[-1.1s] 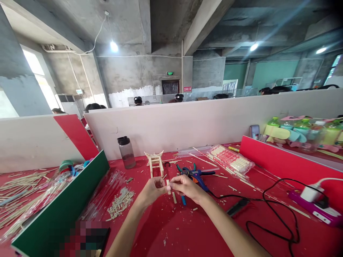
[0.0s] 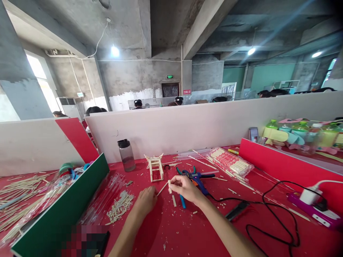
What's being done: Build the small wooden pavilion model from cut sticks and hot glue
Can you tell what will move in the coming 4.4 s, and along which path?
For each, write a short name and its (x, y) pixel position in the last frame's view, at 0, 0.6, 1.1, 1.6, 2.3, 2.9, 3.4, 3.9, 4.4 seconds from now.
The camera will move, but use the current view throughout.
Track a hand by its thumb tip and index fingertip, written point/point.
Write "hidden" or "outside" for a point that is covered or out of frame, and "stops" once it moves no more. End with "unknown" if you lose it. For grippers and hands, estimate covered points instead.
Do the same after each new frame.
long thin wooden stick: (162, 189) (164, 180) stops
left hand: (154, 196)/(157, 196) (168, 186)/(164, 188) (169, 189)/(164, 187) (169, 189)/(166, 189) (170, 194)/(166, 191) (171, 191)/(166, 190) (172, 189)/(167, 190) (172, 191)/(168, 191) (174, 192)/(170, 191)
right hand: (168, 186)/(170, 187) (166, 191)/(168, 192) (165, 192)/(167, 191) (165, 193)/(168, 191) (166, 191)/(168, 195) (167, 189)/(167, 191) (167, 188)/(169, 189) stops

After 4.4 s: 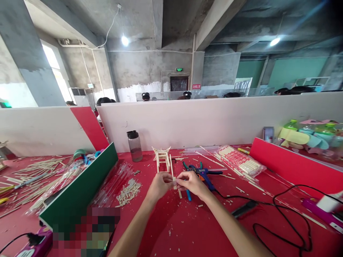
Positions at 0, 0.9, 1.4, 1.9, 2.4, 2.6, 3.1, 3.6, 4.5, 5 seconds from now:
long thin wooden stick: (172, 172) (170, 170) (170, 171) (170, 171) (170, 171) (170, 171) (171, 171) (170, 172) (170, 170) (164, 167)
short flat wooden piece: (175, 183) (173, 182) (173, 183) (173, 183) (173, 183) (173, 183) (173, 183) (173, 183) (172, 182) (167, 178)
light blue marker pen: (189, 195) (189, 195) (189, 195) (189, 195) (189, 195) (189, 195) (189, 195) (189, 195) (189, 195) (193, 184)
blue hot glue gun: (204, 175) (203, 174) (205, 164) (210, 168) (209, 167) (210, 168) (214, 166) (215, 167) (214, 166) (218, 169)
left hand: (181, 183)/(176, 183) (178, 182)/(172, 183) (177, 182)/(172, 183) (177, 183)/(172, 183) (176, 182)/(171, 182) (177, 183)/(171, 183) (177, 183)/(172, 183) (177, 183)/(172, 183) (175, 182)/(170, 182) (171, 178)/(167, 178)
right hand: (174, 180)/(176, 182) (202, 175)/(208, 174) (207, 168)/(210, 169) (212, 169)/(215, 170) (210, 170)/(212, 169) (212, 175)/(216, 172) (215, 172)/(217, 172) (216, 175)/(218, 173) (213, 171)/(216, 171) (181, 188)/(181, 184)

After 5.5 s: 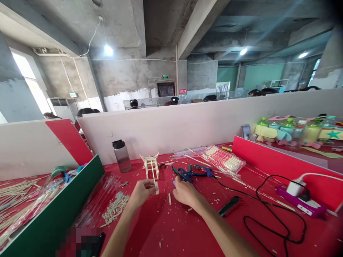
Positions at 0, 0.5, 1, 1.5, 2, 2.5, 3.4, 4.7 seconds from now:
long thin wooden stick: (154, 176) (156, 178) (156, 179) (157, 180) stops
short flat wooden piece: (157, 188) (158, 190) (159, 191) (159, 192) (161, 191) stops
light blue marker pen: (175, 183) (173, 179) (172, 181) (177, 188) (178, 188) (176, 174) (173, 182) (172, 183)
translucent pen cap: (171, 178) (170, 174) (169, 177) (169, 190) (169, 190) (169, 190) hidden hidden
left hand: (161, 187)/(156, 188) (162, 189)/(157, 190) (163, 190)/(158, 192) (163, 191)/(158, 192) (164, 191)/(160, 192) stops
right hand: (177, 189)/(176, 178) (171, 177)/(170, 180) (170, 178)/(171, 181) (174, 194)/(176, 181) (170, 179)/(165, 182) (168, 178)/(165, 179) (165, 183)/(164, 186) (164, 184)/(163, 186)

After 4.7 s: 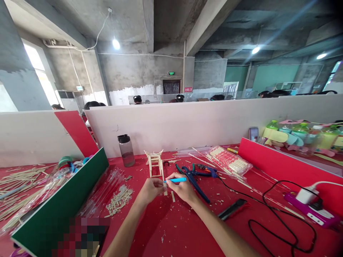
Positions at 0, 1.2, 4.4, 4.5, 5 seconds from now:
long thin wooden stick: (163, 177) (162, 178) (162, 193) (161, 194) (163, 198)
short flat wooden piece: (166, 189) (165, 189) (158, 195) stops
light blue marker pen: (176, 180) (177, 180) (167, 183) stops
left hand: (169, 189)/(166, 189) (168, 190)/(165, 189) (153, 198)/(156, 195) (153, 198)/(156, 194) (148, 206)/(152, 203)
right hand: (168, 181)/(167, 183) (168, 180)/(168, 183) (164, 185)/(163, 181) (165, 189)/(161, 182) unknown

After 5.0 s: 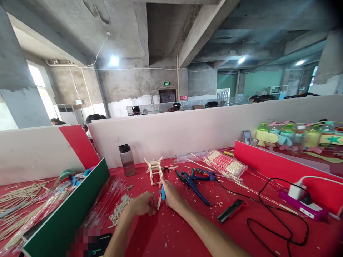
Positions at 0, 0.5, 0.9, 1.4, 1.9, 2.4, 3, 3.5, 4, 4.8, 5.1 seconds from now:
light blue marker pen: (169, 188) (170, 187) (175, 196) (187, 190) (182, 185) (180, 183) (184, 179) (185, 180) (183, 180) (181, 179) (178, 180)
translucent pen cap: hidden hidden (165, 193) (163, 194) (162, 195) (166, 194) (151, 181) (161, 185) (164, 184) (167, 185) (173, 169)
left hand: (151, 214)/(155, 210) (144, 197)/(142, 200) (157, 188)/(160, 192) (162, 185)/(163, 184) (164, 196)/(164, 198) (168, 198)/(164, 195) (153, 180)/(150, 181) (163, 185)/(159, 185) (165, 186)/(160, 185) (168, 187)/(163, 189) (161, 192)/(160, 192)

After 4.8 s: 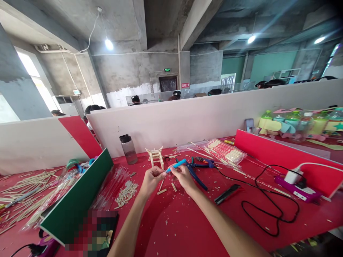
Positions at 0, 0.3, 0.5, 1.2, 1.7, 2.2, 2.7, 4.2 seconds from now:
long thin wooden stick: (162, 184) (162, 184) (162, 184) (162, 184) (167, 180) (177, 172) (183, 170) (183, 172)
short flat wooden piece: (162, 191) (162, 191) (162, 191) (162, 191) (162, 191) (162, 191) (166, 193) (161, 207)
light blue marker pen: (177, 166) (175, 167) (180, 183) (186, 192) stops
translucent pen cap: (167, 171) (173, 157) (177, 175) hidden hidden hidden (179, 177) (179, 177)
left hand: (167, 173)/(164, 175) (161, 178)/(161, 178) (150, 181)/(152, 181) (153, 178)/(156, 173) (159, 185)/(158, 188) (170, 179)/(167, 182) (166, 192)/(164, 187) (144, 163)/(144, 164)
right hand: (170, 167)/(170, 169) (173, 168)/(173, 164) (179, 184)/(178, 178) (174, 178)/(170, 178) (173, 176)/(170, 178) (171, 167)/(171, 168) (176, 164)/(175, 161) (175, 163)/(175, 167)

